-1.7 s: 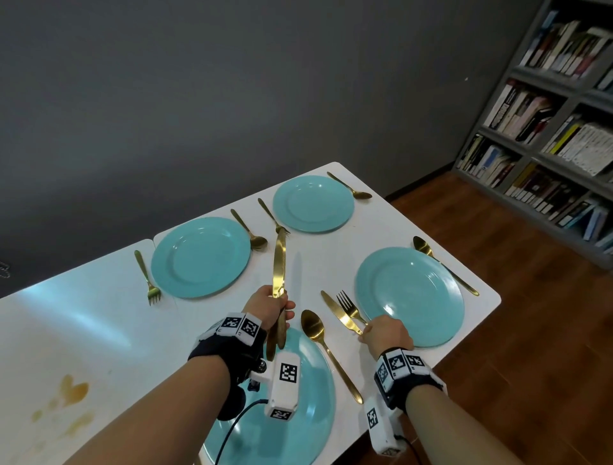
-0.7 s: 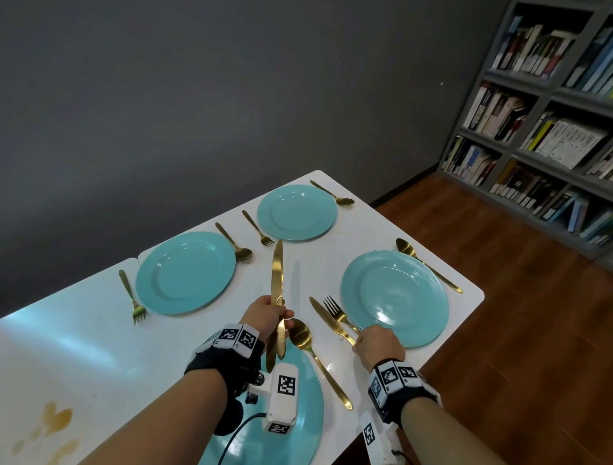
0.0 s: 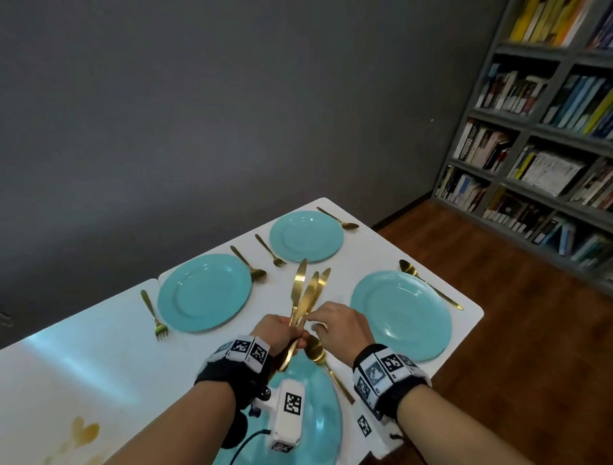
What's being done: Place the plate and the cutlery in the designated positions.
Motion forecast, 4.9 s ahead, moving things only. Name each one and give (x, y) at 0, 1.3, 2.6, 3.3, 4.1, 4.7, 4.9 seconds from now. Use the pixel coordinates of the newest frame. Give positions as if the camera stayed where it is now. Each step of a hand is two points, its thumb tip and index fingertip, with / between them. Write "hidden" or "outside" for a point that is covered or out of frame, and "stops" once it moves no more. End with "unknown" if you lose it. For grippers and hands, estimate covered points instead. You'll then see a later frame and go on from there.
gold table knife: (308, 299) (267, 252) (259, 247) (252, 257) stops
gold table knife: (305, 304) (203, 259) (195, 261) (213, 275) (143, 360) (141, 328) (142, 325)
gold table knife: (296, 297) (199, 262) (190, 261) (195, 274) (27, 372) (37, 346) (48, 341)
left hand: (299, 332)/(305, 338) (204, 266)/(204, 267) (196, 267)/(197, 268) (199, 287)/(203, 281) (29, 394)/(46, 378) (40, 363)/(51, 350) (52, 354)/(60, 343)
right hand: (313, 324)/(301, 317) (266, 256)/(277, 255) (263, 247)/(268, 249) (214, 265)/(204, 269) (140, 359)/(142, 360) (139, 323)/(147, 325) (142, 316)/(147, 318)

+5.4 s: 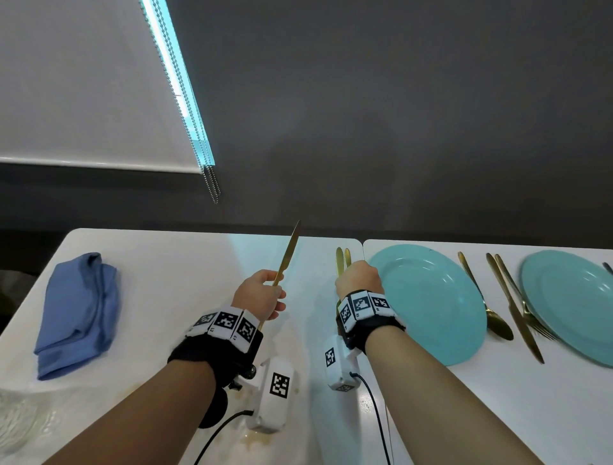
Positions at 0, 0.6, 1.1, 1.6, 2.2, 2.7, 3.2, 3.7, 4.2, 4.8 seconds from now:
gold table knife: (341, 278) (343, 301) stops
gold table knife: (282, 270) (301, 304) outside outside outside outside outside stops
left hand: (274, 284)/(282, 274) (293, 319)/(304, 307) outside outside outside outside outside outside outside outside
right hand: (350, 272)/(348, 279) (333, 313)/(336, 313) outside outside outside outside outside outside outside outside

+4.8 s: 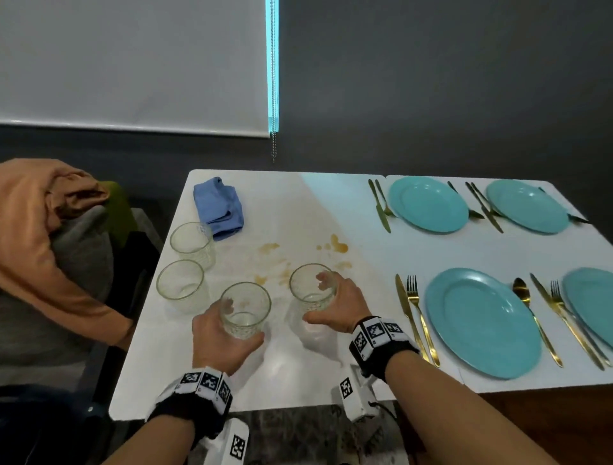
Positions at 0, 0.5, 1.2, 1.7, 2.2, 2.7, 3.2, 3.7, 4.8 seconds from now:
clear textured drinking glass: (313, 290) (498, 237) (612, 240) outside stops
clear textured drinking glass: (245, 311) (412, 218) (527, 211) (541, 227) (550, 239) (547, 246) stops
left hand: (267, 334)/(235, 304) (433, 243)/(397, 216) (538, 230)/(513, 211) (553, 246)/(525, 224) (560, 259)/(530, 235) (558, 269)/(524, 240) (529, 247)/(495, 219) (377, 242)/(372, 232) (140, 269)/(173, 289)
right hand: (305, 315)/(317, 276) (482, 252)/(499, 232) (594, 241)/outside (591, 248)/outside (594, 254)/outside (599, 259)/outside outside (444, 260)/(450, 258) (179, 319)/(208, 264)

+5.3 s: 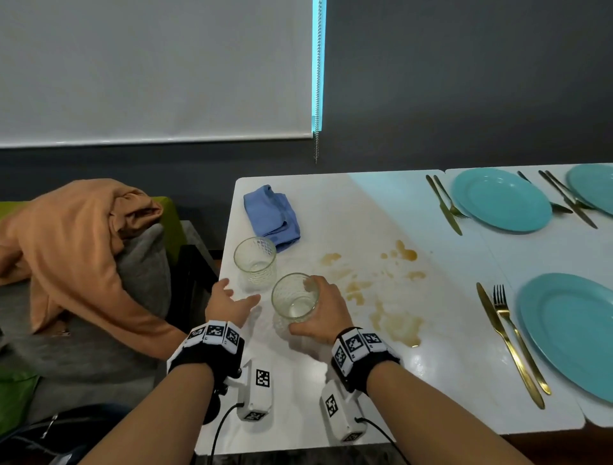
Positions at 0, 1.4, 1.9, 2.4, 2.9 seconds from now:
clear textured drinking glass: (296, 301) outside outside outside outside
clear textured drinking glass: (256, 262) (517, 228) (539, 230) (549, 238) (546, 241)
left hand: (256, 297)/(228, 284) (519, 254)/(486, 227) (540, 256)/(508, 230) (548, 267)/(518, 234) (544, 268)/(515, 235)
right hand: (288, 327)/(303, 280) (582, 255)/(608, 238) (593, 253)/outside (594, 258)/outside (595, 259)/outside

